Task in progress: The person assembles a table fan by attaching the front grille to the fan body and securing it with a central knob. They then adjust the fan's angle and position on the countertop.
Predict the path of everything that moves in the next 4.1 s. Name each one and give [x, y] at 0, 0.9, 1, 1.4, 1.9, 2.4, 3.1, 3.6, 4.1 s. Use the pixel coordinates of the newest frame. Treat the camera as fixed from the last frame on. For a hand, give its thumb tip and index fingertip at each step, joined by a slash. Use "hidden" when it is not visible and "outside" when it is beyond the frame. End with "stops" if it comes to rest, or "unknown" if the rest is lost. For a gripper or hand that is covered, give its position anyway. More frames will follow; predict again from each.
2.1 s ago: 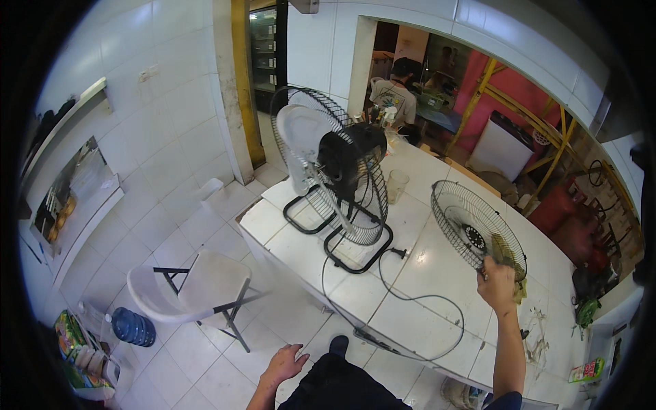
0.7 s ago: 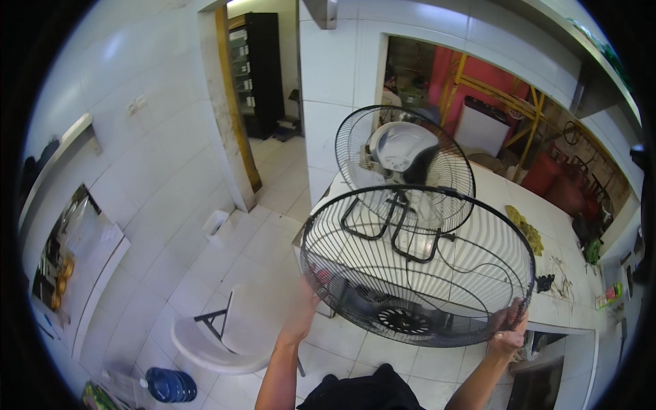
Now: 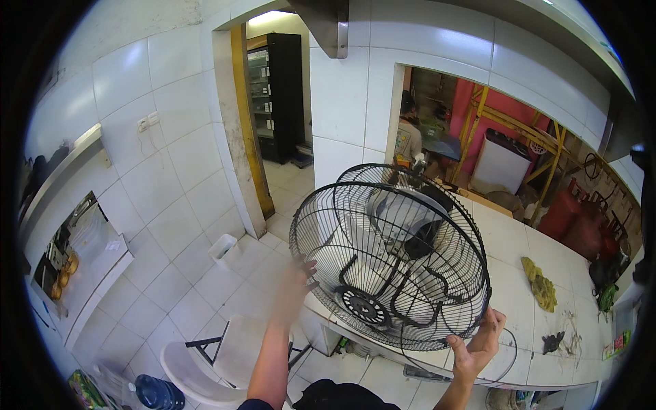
black wire front fan grille: [383, 272] [398, 252] [399, 253] [402, 250] [403, 249] stops
left hand: [301, 270]/[305, 256] [333, 247]/[334, 236] [335, 246]/[335, 235] [340, 242]/[339, 231] [342, 241]/[339, 227] [334, 241]/[333, 225] [334, 234]/[335, 222] [333, 236]/[332, 223] [336, 245]/[332, 228]
right hand: [444, 337]/[485, 306] [445, 313]/[489, 293] [446, 314]/[490, 294] [449, 311]/[492, 292] [448, 309]/[491, 289] [446, 306]/[485, 288] [450, 300]/[485, 284] [453, 297]/[488, 279] [460, 298]/[491, 282]

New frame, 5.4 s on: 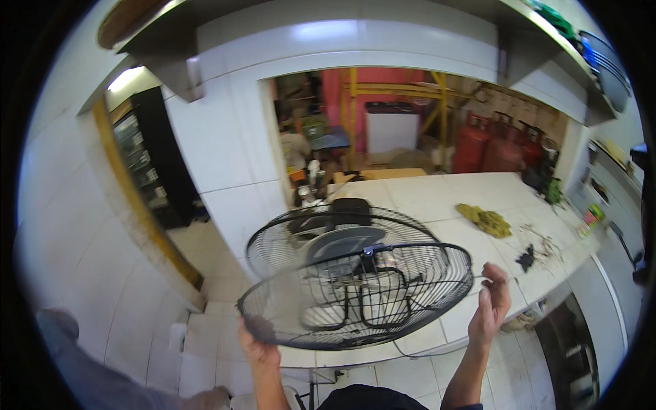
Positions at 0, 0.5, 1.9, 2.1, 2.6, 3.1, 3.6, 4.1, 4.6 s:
black wire front fan grille: [357, 299] [358, 326] [329, 286] [331, 284] [343, 283] [342, 280] stops
left hand: [241, 317]/[250, 316] [245, 327]/[256, 330] [274, 332]/[280, 324] [279, 330]/[286, 321] [303, 328]/[307, 319] [300, 325]/[304, 315] [300, 323]/[305, 314] [297, 314]/[302, 305] [301, 313]/[304, 304]
right hand: [478, 288]/[489, 265] [434, 299]/[437, 283] [394, 269]/[395, 205] [377, 265]/[380, 205] [378, 267]/[376, 211] [377, 261]/[375, 209] [376, 256]/[374, 208] [370, 254]/[371, 205] [375, 224]/[369, 209]

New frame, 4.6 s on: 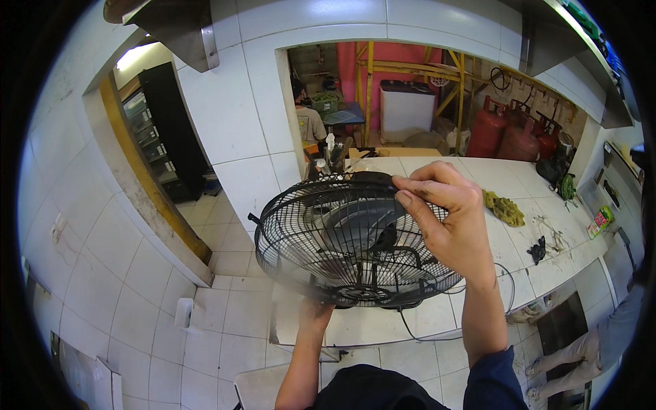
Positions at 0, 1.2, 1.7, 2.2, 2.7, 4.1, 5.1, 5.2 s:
black wire front fan grille: [358, 251] [358, 254] [358, 258] [360, 263] [358, 263] [360, 258] [364, 255] [338, 260]
black table fan body with blades and stand: [369, 221] [369, 217] [361, 215] [355, 209] [359, 207] [333, 221] [336, 236] [327, 237]
left hand: [312, 289]/[316, 281] [309, 286]/[316, 281] [300, 290]/[307, 290] [302, 293]/[312, 293] [301, 293]/[312, 289] [309, 280]/[318, 270] [306, 276]/[312, 268] [299, 280]/[304, 273]
right hand: [405, 198]/[400, 181] [408, 196]/[401, 185] [423, 198]/[415, 187] [422, 201]/[418, 185] [418, 208]/[416, 190] [417, 211]/[432, 192] [383, 258]/[394, 178] [382, 257]/[394, 178]

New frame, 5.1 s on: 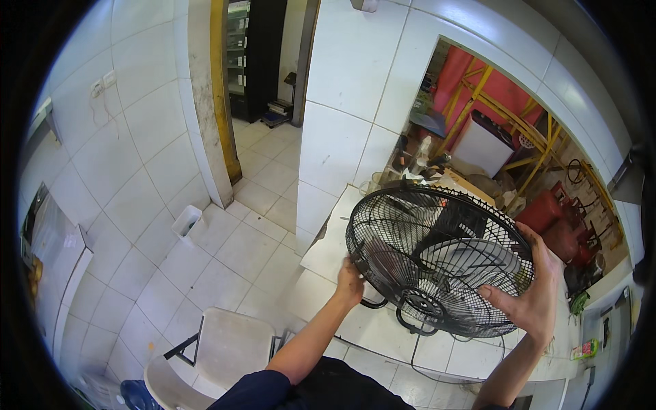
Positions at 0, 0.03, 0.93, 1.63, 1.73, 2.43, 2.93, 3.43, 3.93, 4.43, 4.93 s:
black wire front fan grille: [435, 271] [435, 270] [444, 264] [448, 262] [451, 262] [400, 254] [436, 272] [437, 268] [436, 268] [385, 242] [419, 257]
black table fan body with blades and stand: [449, 248] [450, 248] [460, 242] [464, 241] [467, 242] [421, 237] [455, 255] [455, 253] [454, 252] [408, 226] [441, 242]
left hand: [350, 255]/[359, 249] [341, 254]/[348, 249] [395, 162]/[399, 180] [391, 167]/[397, 184] [388, 169]/[394, 184] [325, 151]/[349, 156] [322, 149]/[344, 148] [328, 154]/[343, 144] [326, 157]/[339, 148] [324, 158]/[338, 151] [312, 164]/[331, 156]
right hand: [481, 291]/[521, 228] [481, 290]/[521, 228] [482, 284]/[521, 226] [485, 282]/[523, 227] [486, 282]/[523, 228] [553, 308]/[578, 281] [473, 336]/[516, 319] [475, 326]/[513, 314] [481, 328]/[515, 310] [484, 331]/[506, 317] [436, 322]/[449, 311]

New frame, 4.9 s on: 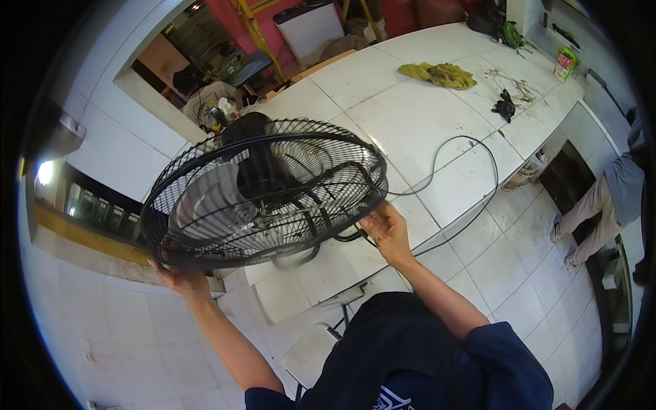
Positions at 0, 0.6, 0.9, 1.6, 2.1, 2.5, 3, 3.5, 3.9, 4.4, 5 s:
black wire front fan grille: [266, 208] [274, 201] [264, 207] [212, 235] [215, 235] [230, 234] [272, 213] [305, 178] [306, 171] [317, 159] [313, 162]
black table fan body with blades and stand: [266, 176] [273, 172] [263, 177] [227, 197] [229, 197] [240, 195] [266, 185] [290, 151] [295, 147] [310, 138] [307, 141]
left hand: [149, 264]/[157, 238] [165, 265]/[167, 240] [166, 265]/[167, 243] [154, 255]/[163, 230] [157, 258]/[157, 235] [158, 262]/[161, 235] [168, 271]/[174, 244] [254, 269]/[279, 249] [285, 253]/[294, 232] [295, 236]/[289, 231] [293, 237]/[291, 235]
right hand: [360, 221]/[365, 196] [377, 209]/[370, 193] [366, 207]/[361, 198] [356, 203]/[349, 200] [351, 208]/[349, 199] [358, 231]/[358, 192] [366, 238]/[368, 186] [410, 204]/[409, 146] [410, 127]/[391, 80] [382, 233]/[377, 231] [330, 224]/[313, 226]

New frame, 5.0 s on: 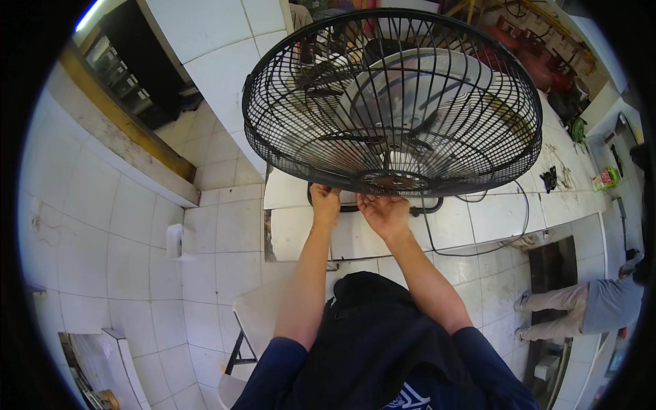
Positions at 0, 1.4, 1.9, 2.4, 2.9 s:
black wire front fan grille: [393, 123] [397, 134] [394, 133] [361, 139] [351, 138]
black table fan body with blades and stand: [400, 102] [396, 106] [395, 104] [372, 116] [361, 115]
left hand: [342, 180]/[341, 177] [285, 187]/[272, 162] [285, 177]/[271, 157] [295, 200]/[286, 198] [304, 196]/[295, 193]
right hand: [387, 187]/[371, 180] [510, 201]/[511, 176] [484, 188]/[493, 151] [459, 197]/[458, 195] [432, 201]/[434, 202]

